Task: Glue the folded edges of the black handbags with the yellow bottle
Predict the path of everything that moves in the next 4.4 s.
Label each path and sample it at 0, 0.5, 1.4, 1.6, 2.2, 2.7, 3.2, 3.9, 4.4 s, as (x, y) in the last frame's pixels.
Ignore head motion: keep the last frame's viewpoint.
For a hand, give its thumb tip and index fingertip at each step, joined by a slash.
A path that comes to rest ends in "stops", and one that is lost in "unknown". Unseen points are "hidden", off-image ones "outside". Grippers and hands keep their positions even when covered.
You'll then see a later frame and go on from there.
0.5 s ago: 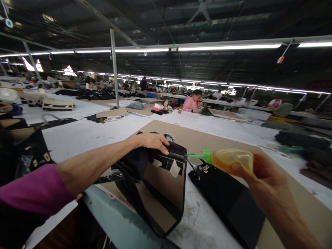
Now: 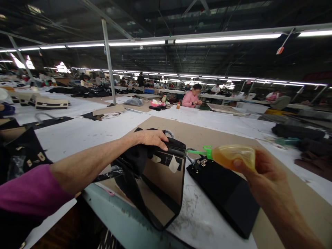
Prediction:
yellow glue bottle with green nozzle: (232, 157) (228, 168) (223, 189) (220, 197) (221, 194) (210, 208) (201, 211) (192, 188) (188, 187)
black handbag with tan interior and loose lining: (153, 178) (155, 181) (158, 173) (158, 170) (158, 173) (159, 172) (147, 179) (131, 186) (128, 193)
left hand: (167, 150)/(166, 151) (169, 150)/(167, 151) (172, 152)/(172, 154) (172, 155)/(171, 156) (173, 157)/(171, 158) (172, 158)/(171, 159) (163, 165)/(163, 169) (148, 167)/(153, 166) (144, 176)/(151, 173)
right hand: (233, 159)/(236, 149) (229, 167)/(232, 157) (224, 192)/(228, 181) (220, 201)/(222, 189) (224, 199)/(227, 189) (211, 212)/(213, 200) (201, 213)/(203, 204) (191, 187)/(194, 183) (187, 186)/(190, 183)

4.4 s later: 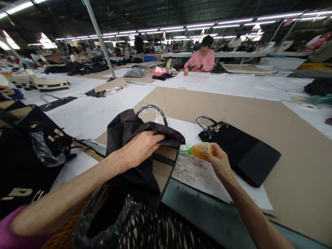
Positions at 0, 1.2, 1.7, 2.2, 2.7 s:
yellow glue bottle with green nozzle: (202, 151) (200, 167) (199, 182) (198, 196) (202, 195)
right hand: (201, 150)/(204, 148) (201, 166)/(200, 161) (201, 181)/(199, 175) (200, 195)/(197, 187) (203, 192)/(198, 184)

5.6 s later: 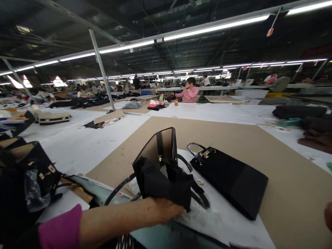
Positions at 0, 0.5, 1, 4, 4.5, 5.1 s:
yellow glue bottle with green nozzle: hidden hidden (277, 184) hidden hidden (233, 153)
black handbag with tan interior and loose lining: (162, 173) (169, 181) (160, 181) (155, 157) (149, 166) (140, 180)
left hand: (174, 210)/(180, 205) (188, 168)/(180, 159) (165, 160)/(162, 172) (155, 148)/(156, 143) unknown

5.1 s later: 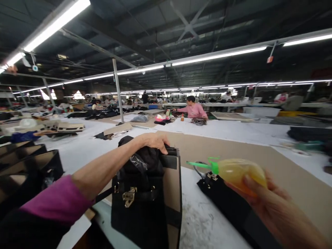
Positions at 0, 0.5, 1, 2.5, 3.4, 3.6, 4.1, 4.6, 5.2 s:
yellow glue bottle with green nozzle: (240, 176) (220, 164) (217, 170) (220, 190) (213, 231) (213, 238) (217, 232) (204, 205) (197, 213)
black handbag with tan interior and loose lining: (147, 197) (151, 201) (149, 205) (150, 213) (152, 207) (153, 208) (152, 196) (144, 181) (133, 198)
left hand: (165, 154)/(167, 154) (168, 167)/(170, 167) (169, 168)/(171, 168) (170, 172)/(173, 173) (171, 174)/(175, 174) (171, 175)/(175, 175) (168, 167)/(172, 166) (164, 167)/(163, 169) (159, 190)/(158, 188)
right hand: (247, 177)/(240, 165) (222, 165)/(224, 157) (219, 175)/(221, 161) (220, 194)/(222, 181) (213, 234)/(214, 222) (212, 242)/(212, 228) (218, 233)/(217, 221) (204, 205)/(207, 198) (196, 214)/(199, 206)

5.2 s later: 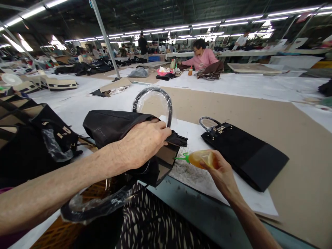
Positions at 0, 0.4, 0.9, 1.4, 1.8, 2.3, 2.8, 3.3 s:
yellow glue bottle with green nozzle: (201, 159) (201, 164) (200, 169) (198, 174) (199, 182) (200, 181) (197, 191) (201, 200)
black handbag with tan interior and loose lining: (136, 149) (131, 162) (129, 170) (128, 171) (130, 172) stops
left hand: (165, 142)/(163, 140) (153, 156)/(163, 153) (148, 168)/(161, 160) (153, 163)/(162, 157) (156, 162)/(164, 155) stops
right hand: (201, 160)/(204, 154) (201, 164)/(203, 158) (202, 167)/(202, 163) (200, 173)/(200, 168) (200, 182)/(198, 175) (201, 177)/(199, 172) (198, 189)/(197, 182) (202, 197)/(198, 188)

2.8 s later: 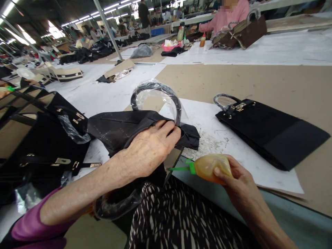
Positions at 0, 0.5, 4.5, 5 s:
yellow glue bottle with green nozzle: (212, 169) (217, 177) hidden hidden
black handbag with tan interior and loose lining: (143, 149) (143, 149) outside outside
left hand: (167, 140)/(176, 134) (166, 141)/(176, 134) outside unknown
right hand: (214, 167)/(212, 161) (219, 174)/(213, 166) unknown

